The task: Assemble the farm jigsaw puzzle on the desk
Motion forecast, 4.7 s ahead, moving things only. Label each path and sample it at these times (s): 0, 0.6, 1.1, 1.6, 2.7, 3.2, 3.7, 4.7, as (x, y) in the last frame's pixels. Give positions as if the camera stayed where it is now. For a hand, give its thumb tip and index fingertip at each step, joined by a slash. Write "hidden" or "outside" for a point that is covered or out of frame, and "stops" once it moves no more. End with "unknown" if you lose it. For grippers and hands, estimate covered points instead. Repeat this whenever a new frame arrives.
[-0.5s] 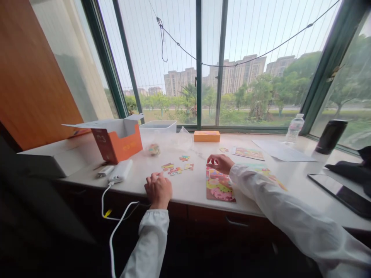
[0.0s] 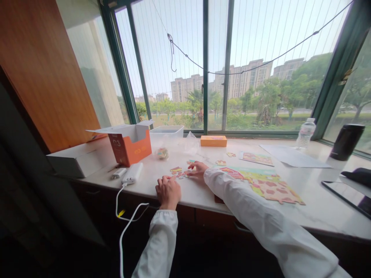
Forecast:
red and multicolored jigsaw piece: (182, 175) (183, 172) (223, 170) (241, 178) (241, 181) stops
left hand: (173, 182)/(176, 177) (173, 180)/(177, 172) (214, 178)/(220, 172) unknown
right hand: (187, 176)/(188, 171) (186, 174)/(186, 169) (228, 171)/(226, 167) (243, 179)/(243, 177) (242, 181)/(244, 177) (242, 180)/(245, 177) (248, 176)/(251, 172) (248, 170)/(252, 171)

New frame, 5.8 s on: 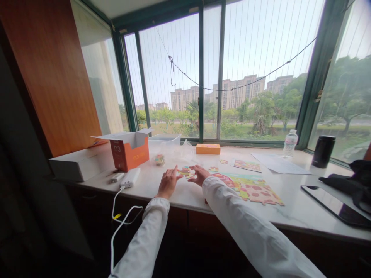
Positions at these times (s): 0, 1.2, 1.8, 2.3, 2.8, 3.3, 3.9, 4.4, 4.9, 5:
brown jigsaw piece with green stripe: (183, 175) (232, 216) (237, 192) (233, 190) (234, 190) (234, 188) (237, 190) (236, 194) (240, 198) (242, 199)
left hand: (181, 176)/(180, 166) (228, 223)/(225, 201) (232, 195)/(232, 180) (221, 189)/(230, 184) (229, 191)/(232, 186) (237, 199)/(234, 185) (241, 207)/(235, 186) (239, 206)/(235, 185) (242, 211)/(241, 190) (243, 214)/(243, 195)
right hand: (188, 182)/(187, 168) (236, 225)/(236, 217) (240, 200)/(240, 192) (239, 195)/(236, 192) (241, 192)/(237, 191) (242, 191)/(238, 191) (239, 195)/(237, 188) (240, 197)/(235, 192) (248, 198)/(242, 194) (249, 199)/(244, 196)

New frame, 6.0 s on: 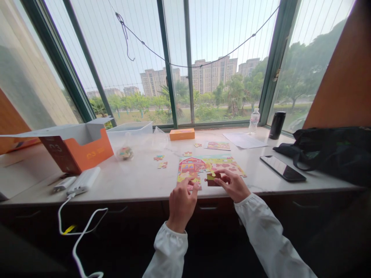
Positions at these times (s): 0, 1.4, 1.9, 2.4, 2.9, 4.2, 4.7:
brown jigsaw piece with green stripe: (213, 179) (213, 168) (221, 192) (230, 187) (236, 171) (217, 188) (215, 190)
left hand: (196, 184)/(195, 180) (190, 177)/(195, 173) (218, 202)/(214, 186) (203, 193)/(203, 184) (193, 192)/(195, 186) (216, 200)/(214, 186) (216, 201)/(209, 185)
right hand: (215, 180)/(214, 175) (214, 171)/(221, 170) (223, 192)/(225, 188) (235, 190)/(235, 183) (240, 172)/(241, 169) (218, 192)/(221, 186) (219, 196)/(220, 188)

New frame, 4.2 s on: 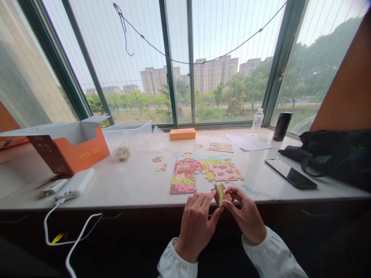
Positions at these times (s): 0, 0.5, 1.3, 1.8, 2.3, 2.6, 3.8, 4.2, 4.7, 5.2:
brown jigsaw piece with green stripe: (221, 195) (219, 197) (218, 187) (221, 187) (229, 189) (230, 187) stops
left hand: (221, 210)/(218, 194) (220, 211)/(212, 192) (218, 197)/(216, 183) (219, 195)/(218, 185) (230, 201)/(229, 186) (229, 197)/(228, 189) (228, 190)/(230, 187) (228, 189)/(229, 187) (223, 187)/(226, 184) (224, 187)/(228, 183)
right hand: (223, 200)/(225, 192) (223, 205)/(224, 195) (222, 194)/(224, 190) (224, 192)/(225, 187) (234, 190)/(230, 183) (235, 185)/(232, 180) (235, 181)/(233, 181) (233, 182)/(234, 184) (233, 182)/(233, 184) (233, 181)/(231, 182)

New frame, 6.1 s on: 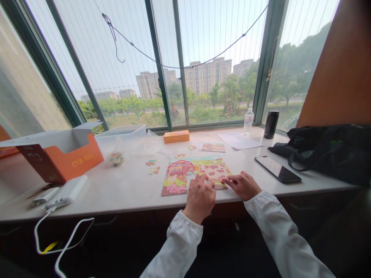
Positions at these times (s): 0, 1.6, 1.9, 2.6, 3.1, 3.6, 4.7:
left hand: (212, 189)/(215, 186) (154, 173)/(154, 167) (156, 174)/(153, 165) (152, 168)/(149, 165) (154, 170)/(148, 168) (152, 171)/(148, 165) (199, 181)/(214, 175)
right hand: (223, 179)/(225, 185) (229, 174)/(228, 176) (228, 175)/(227, 177) (229, 171)/(227, 174) (230, 171)/(228, 175) (229, 172)/(228, 175) (224, 180)/(224, 179)

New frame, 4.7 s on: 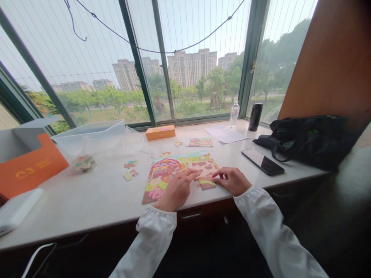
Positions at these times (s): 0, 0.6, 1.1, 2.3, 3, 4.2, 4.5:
brown jigsaw piece with green stripe: (207, 184) (207, 183) (207, 187) (221, 181) stops
left hand: (186, 183)/(202, 174) (190, 181)/(204, 176) (191, 182)/(204, 176) (194, 182)/(204, 176) stops
right hand: (212, 179)/(212, 177) (213, 178)/(215, 178) (214, 190)/(218, 189) (221, 182)/(225, 175) (216, 182)/(220, 182) (218, 183)/(224, 179) (219, 182)/(224, 178)

